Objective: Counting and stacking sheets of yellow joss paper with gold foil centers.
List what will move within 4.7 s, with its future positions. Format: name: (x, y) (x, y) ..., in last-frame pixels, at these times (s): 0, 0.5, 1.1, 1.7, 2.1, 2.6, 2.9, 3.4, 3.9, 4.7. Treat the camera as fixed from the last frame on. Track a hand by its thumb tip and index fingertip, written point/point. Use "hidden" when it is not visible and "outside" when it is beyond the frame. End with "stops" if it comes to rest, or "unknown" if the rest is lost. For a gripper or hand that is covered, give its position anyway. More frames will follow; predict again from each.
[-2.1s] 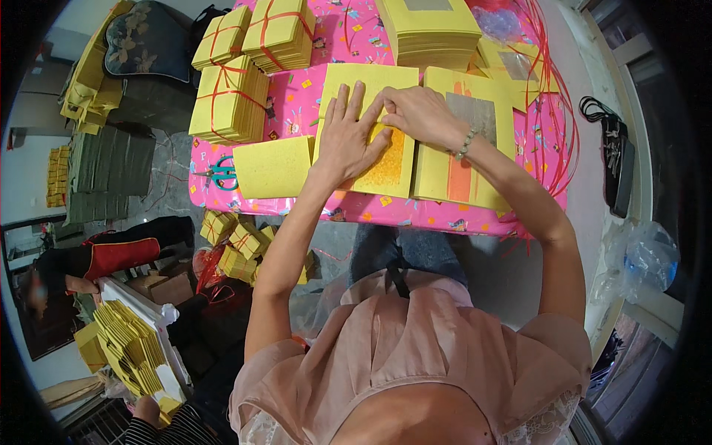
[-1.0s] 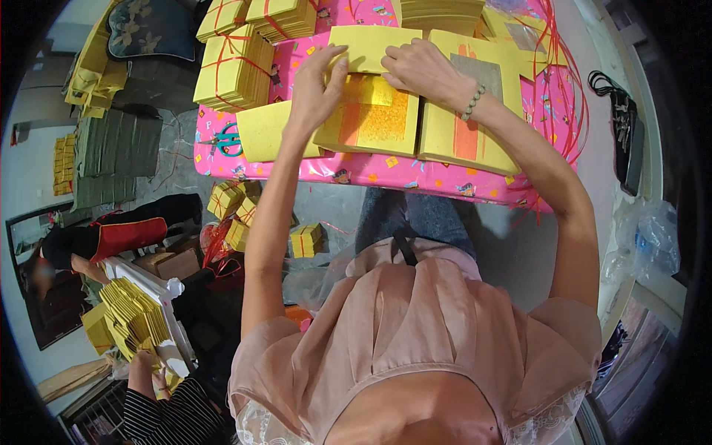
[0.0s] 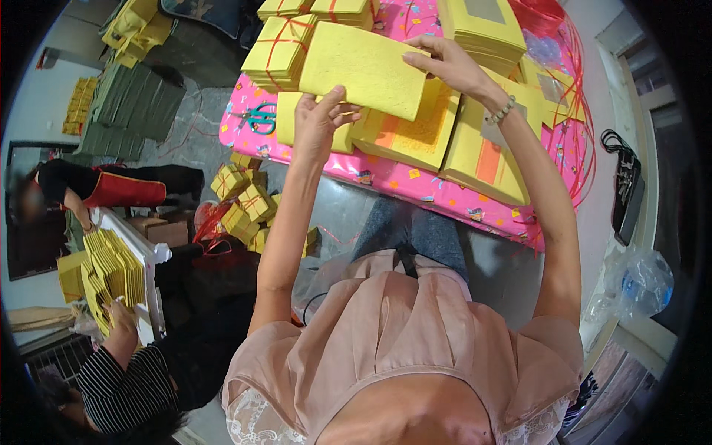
batch of yellow gold-foil joss paper: (363, 70) (303, 114) (321, 125) (323, 126) (323, 125) (317, 119) stops
batch of yellow gold-foil joss paper: (414, 120) (414, 120) (414, 120) (414, 120) (414, 120) (414, 120) (414, 120) (411, 100) stops
left hand: (340, 87)/(341, 82) (281, 128)/(275, 129) (303, 132)/(291, 131) (341, 146)/(323, 118) (347, 155)/(332, 122) (341, 146)/(330, 119) (340, 142)/(328, 116) (368, 143)/(372, 130) (366, 140)/(372, 130) (365, 138)/(370, 130)
right hand: (403, 57)/(399, 49) (323, 95)/(329, 83) (348, 112)/(353, 100) (352, 114)/(354, 101) (351, 111)/(352, 101) (391, 116)/(399, 107) (419, 160)/(426, 143) (420, 149)/(428, 147) (421, 143)/(430, 142) (421, 143)/(430, 142)

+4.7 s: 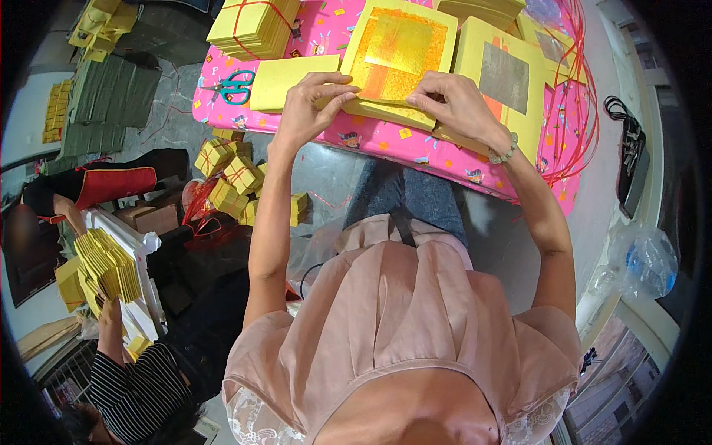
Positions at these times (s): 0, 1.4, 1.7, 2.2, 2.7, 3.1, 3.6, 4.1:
batch of yellow gold-foil joss paper: (397, 53) (404, 29) stops
left hand: (348, 97)/(353, 88) (420, 65)/(424, 26) (421, 63)/(424, 28) (420, 61)/(423, 31) (410, 61)/(420, 33) (411, 62)/(420, 30) (403, 68)/(408, 34) (405, 66)/(410, 33)
right hand: (412, 100)/(422, 98) (429, 7)/(435, 10) (419, 8)/(422, 9) (419, 15)/(421, 7) (413, 82)/(423, 44) (398, 98)/(420, 49) (399, 96)/(417, 48) (418, 92)/(429, 53)

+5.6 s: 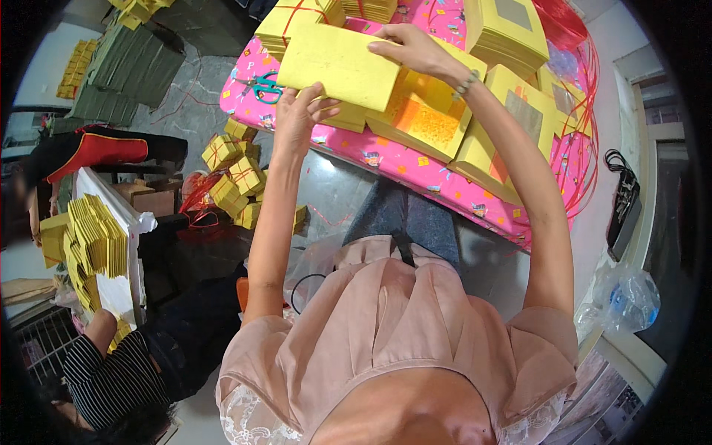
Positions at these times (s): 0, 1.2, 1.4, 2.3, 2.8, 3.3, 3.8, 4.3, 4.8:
batch of yellow gold-foil joss paper: (339, 66) (334, 97) (334, 98) (333, 98) (334, 98) (330, 92) stops
left hand: (317, 82)/(319, 78) (332, 111)/(305, 88) (340, 113)/(309, 90) (332, 107)/(307, 86) (351, 117)/(346, 91) (348, 108)/(341, 85) (380, 124)/(386, 113) (380, 116)/(383, 108) (379, 108)/(379, 103)
right hand: (367, 46)/(374, 50) (358, 84)/(370, 78) (359, 85)/(373, 79) (356, 87)/(372, 81) (354, 66)/(360, 59) (433, 154)/(445, 131) (438, 141)/(443, 138) (435, 133)/(442, 131) (430, 128)/(439, 126)

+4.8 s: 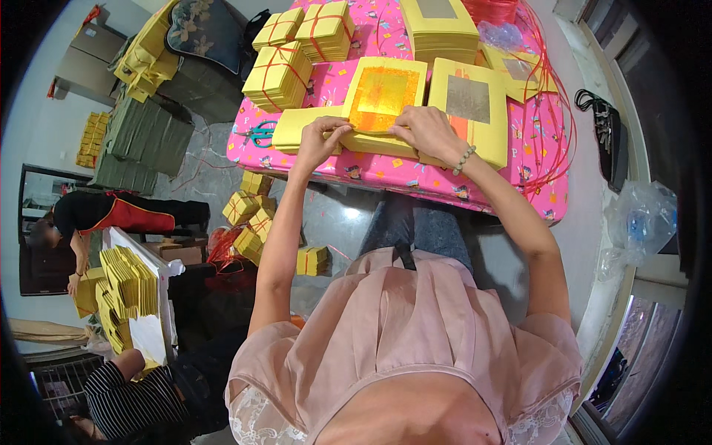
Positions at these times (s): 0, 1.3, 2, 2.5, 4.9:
batch of yellow gold-foil joss paper: (384, 97) (382, 93) (380, 82) (389, 81) (391, 77)
left hand: (348, 129)/(348, 126) (358, 135)/(349, 118) (373, 115)/(359, 82) (406, 107)/(402, 75) unknown
right hand: (392, 132)/(402, 130) (398, 138)/(400, 133) (405, 79)/(410, 79) (410, 64)/(416, 65) (408, 128)/(418, 98)

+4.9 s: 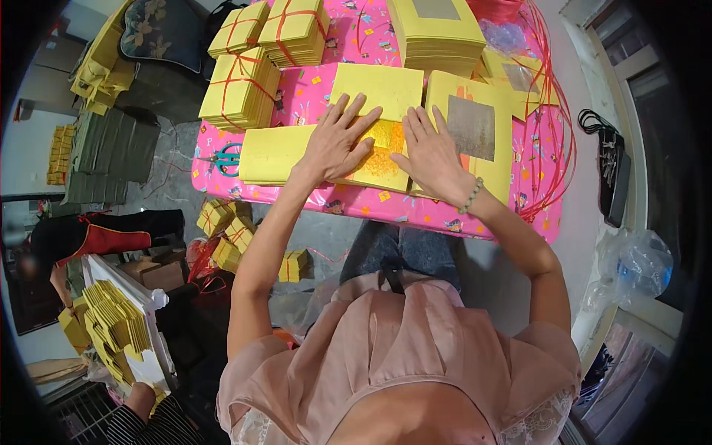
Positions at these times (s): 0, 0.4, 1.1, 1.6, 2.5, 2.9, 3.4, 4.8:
batch of yellow gold-foil joss paper: (377, 92) (377, 90) (375, 92) (375, 90) (372, 80) (309, 108) (278, 151) (286, 157)
right hand: (396, 154)/(408, 117) (391, 137)/(396, 110) (395, 134)/(390, 113) (396, 124)/(397, 114) (399, 107)/(405, 103) (347, 91)/(349, 79) (300, 130)/(305, 118) (300, 123)/(302, 113)

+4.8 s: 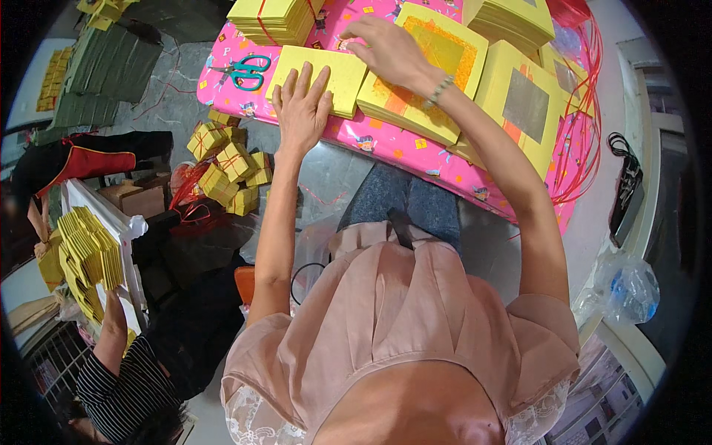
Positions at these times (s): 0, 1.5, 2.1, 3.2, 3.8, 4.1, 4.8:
batch of yellow gold-foil joss paper: (425, 69) (437, 67) (436, 66) (446, 29) (442, 33) (436, 37) (447, 32)
left hand: (329, 95)/(326, 70) (369, 94)/(370, 85) (369, 95)/(371, 87) (437, 82)/(449, 41) (442, 75)/(445, 40) unknown
right hand: (348, 44)/(350, 36) (437, 112)/(449, 112) (437, 110)/(448, 112) (467, 23)/(469, 30) (450, 21)/(451, 24) (447, 25)/(446, 23) (454, 29)/(456, 22)

